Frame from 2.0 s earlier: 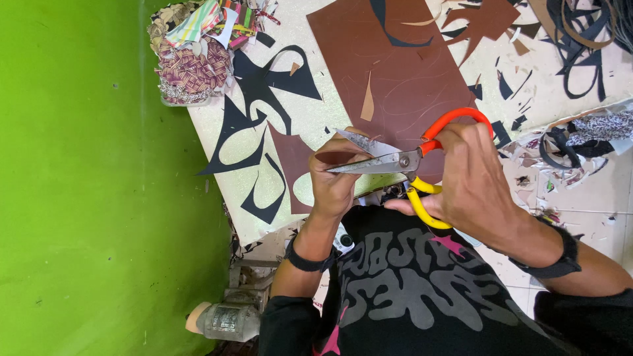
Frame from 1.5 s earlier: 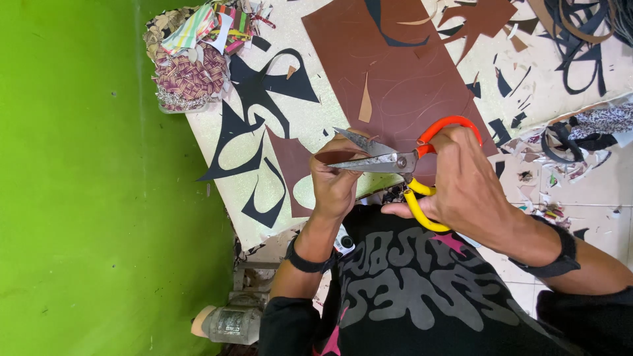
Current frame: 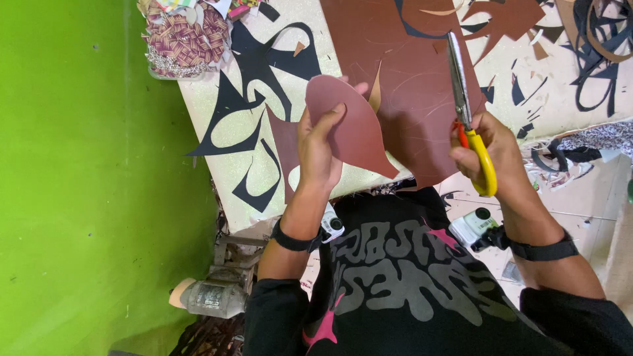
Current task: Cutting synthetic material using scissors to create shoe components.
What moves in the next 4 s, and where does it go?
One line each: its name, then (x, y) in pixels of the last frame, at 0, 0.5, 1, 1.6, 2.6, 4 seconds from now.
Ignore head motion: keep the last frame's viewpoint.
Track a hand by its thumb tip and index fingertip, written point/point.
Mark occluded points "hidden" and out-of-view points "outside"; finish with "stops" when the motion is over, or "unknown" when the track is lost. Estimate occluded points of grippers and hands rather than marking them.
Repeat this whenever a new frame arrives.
scissors with red and yellow handles: (467, 127) (412, 111) (423, 117) (423, 117) (423, 117) (382, 110)
brown leaf-shaped shoe piece: (348, 124) (354, 110) (414, 108) (599, 147) outside hidden
left hand: (340, 107)/(341, 81) (322, 82)/(339, 57) (407, 83)/(409, 70) (591, 110)/(588, 96) outside (327, 153)/(320, 148)
right hand: (454, 156)/(456, 135) (418, 130)/(428, 109) (448, 141)/(442, 123) (617, 155)/(616, 147) outside (398, 141)/(406, 111)

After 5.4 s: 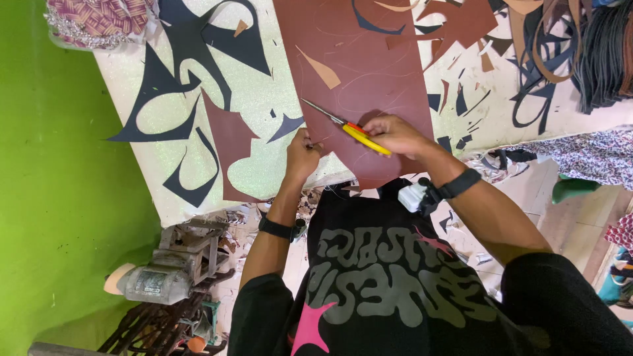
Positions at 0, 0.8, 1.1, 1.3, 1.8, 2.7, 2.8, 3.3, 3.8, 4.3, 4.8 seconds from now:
scissors with red and yellow handles: (347, 127) (420, 84) (441, 72) (426, 97) (453, 124) (447, 141) (444, 138) (447, 137) (464, 150) (439, 140) (431, 133)
large brown synthetic sheet: (356, 74) (356, 70) (356, 73) (349, 76) (338, 99) (352, 119) (357, 119) (361, 123) (360, 110) (361, 103) (357, 101)
brown jagged offcut: (465, 22) (472, 21) (522, 6) hidden hidden hidden hidden hidden hidden hidden hidden
left hand: (320, 143)/(317, 136) (322, 146)/(321, 139) (324, 144)/(320, 138) (303, 134)/(300, 123) (307, 156)/(294, 147) (332, 190)/(324, 181) (343, 192)/(324, 181) (383, 173)/(367, 167) (393, 155)/(379, 149) (399, 164)/(387, 154) (395, 150)/(385, 145)
right hand: (365, 140)/(359, 135) (437, 104)/(432, 97) (451, 99)/(453, 88) (441, 126)/(442, 113) (458, 149)/(461, 140) (483, 169)/(459, 152) (482, 171)/(458, 154) (494, 167)/(470, 152) (508, 166)/(481, 165) (473, 159)/(453, 158) (461, 149)/(448, 153)

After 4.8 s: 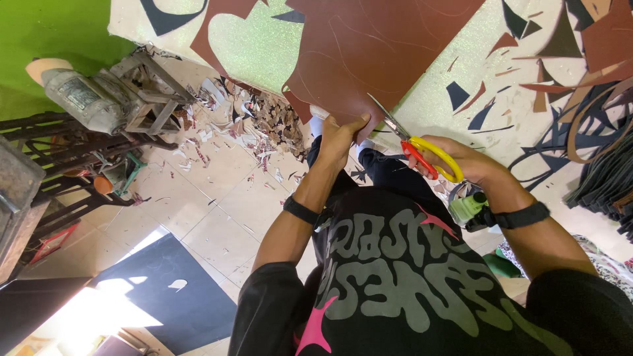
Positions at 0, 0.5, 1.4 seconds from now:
right hand: (419, 157)/(407, 155) (410, 158)/(416, 165) (412, 139)/(400, 149)

